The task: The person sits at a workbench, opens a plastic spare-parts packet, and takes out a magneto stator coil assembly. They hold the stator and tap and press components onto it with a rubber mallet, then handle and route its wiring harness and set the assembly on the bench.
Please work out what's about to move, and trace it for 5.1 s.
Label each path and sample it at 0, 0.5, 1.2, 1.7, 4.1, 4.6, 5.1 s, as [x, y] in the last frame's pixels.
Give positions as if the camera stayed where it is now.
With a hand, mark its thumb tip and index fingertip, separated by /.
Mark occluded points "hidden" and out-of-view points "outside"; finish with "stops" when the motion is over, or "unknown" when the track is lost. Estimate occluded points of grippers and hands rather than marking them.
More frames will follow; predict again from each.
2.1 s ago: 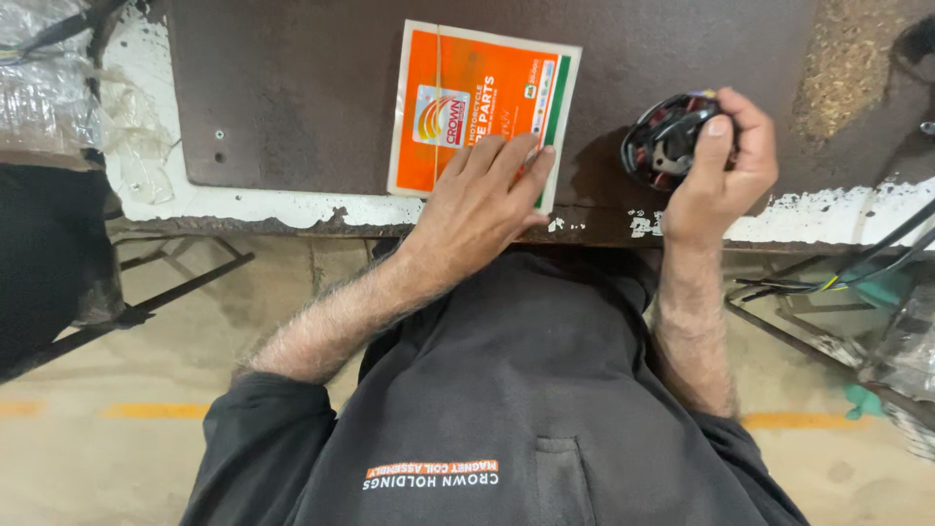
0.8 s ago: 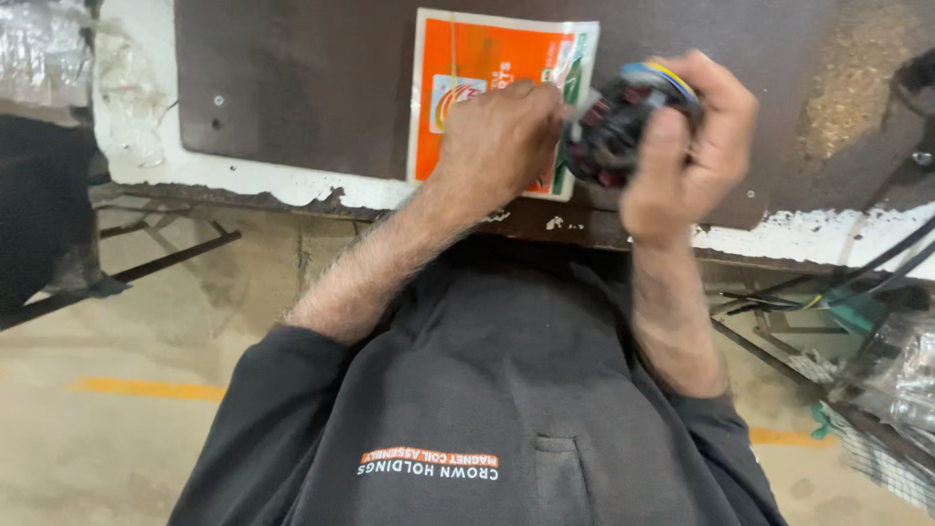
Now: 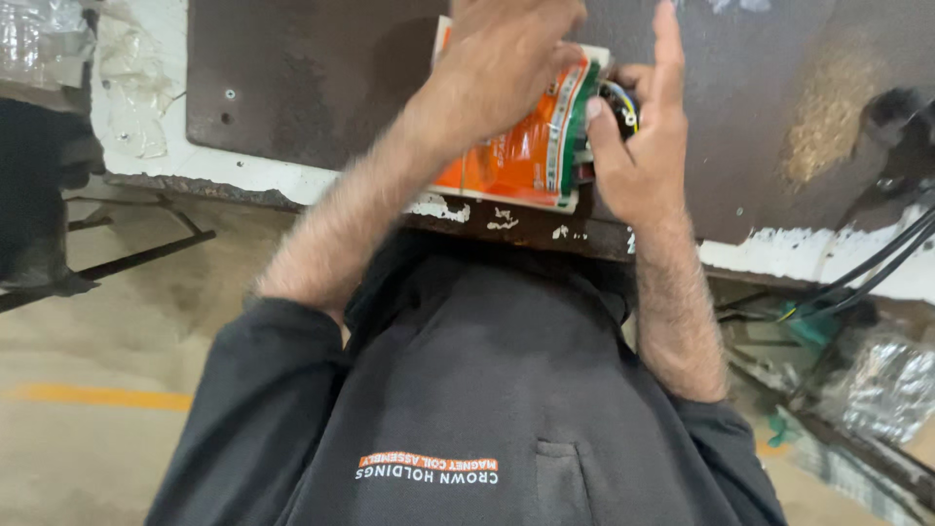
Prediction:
stator coil with bundled wires: [602, 124] [588, 132] [613, 160] [632, 182] hidden hidden hidden
orange plastic spare-parts packet: [519, 124] [521, 124] [645, 114] [625, 205] hidden hidden hidden
left hand: [589, 48]/[581, 27] [591, 68]/[587, 66] [550, 257]/[564, 213] [587, 154]/[593, 150] [476, 63]/outside outside outside
right hand: [599, 112]/[671, 26] [612, 108]/outside [668, 163]/[726, 115] [633, 222]/[669, 179] [709, 200]/[772, 166] [669, 174]/[736, 150] [729, 181]/[830, 83]

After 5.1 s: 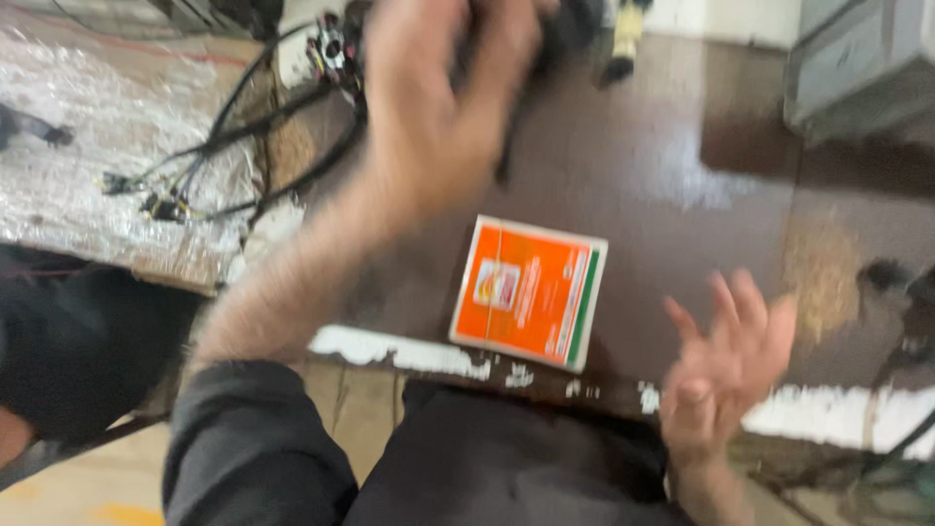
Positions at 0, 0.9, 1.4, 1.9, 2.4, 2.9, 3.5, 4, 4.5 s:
black wiping cloth: [541, 41] [584, 416] [663, 470] [509, 405] [519, 372] [512, 366] [527, 359] [536, 288] hidden
left hand: [532, 116]/[527, 113] [493, 371]/[622, 299] [418, 328]/[570, 245] [393, 368]/[547, 258] [444, 316]/[583, 261] [427, 294]/[568, 232] [475, 287]/[601, 270] [552, 292]/[582, 263] unknown
right hand: [694, 387]/[776, 300] [535, 394]/[557, 323] [639, 483]/[698, 413] [490, 437]/[501, 380] [517, 399]/[524, 374] [519, 389]/[525, 366] [531, 368]/[549, 358] [658, 384]/[718, 333] [692, 377]/[736, 346]

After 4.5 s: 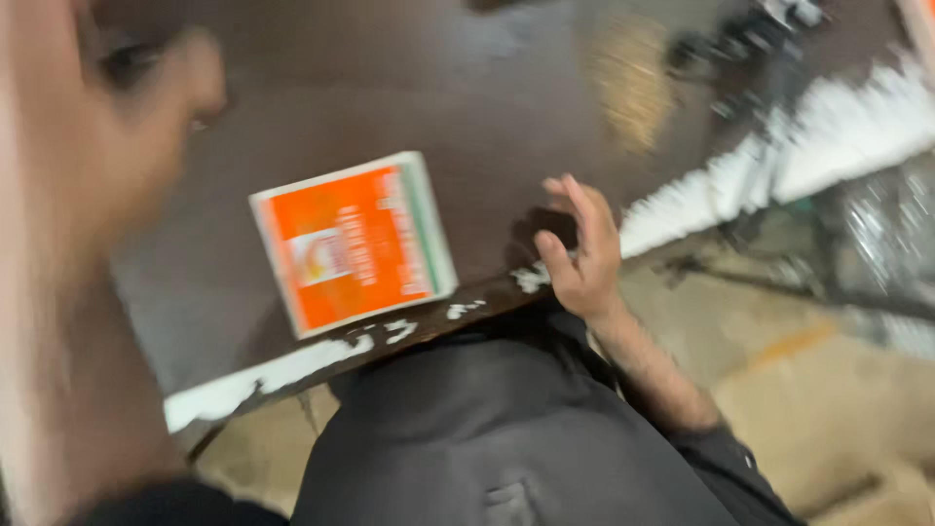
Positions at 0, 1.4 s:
right hand: [550, 230]/[573, 180] [521, 326]/[488, 240]

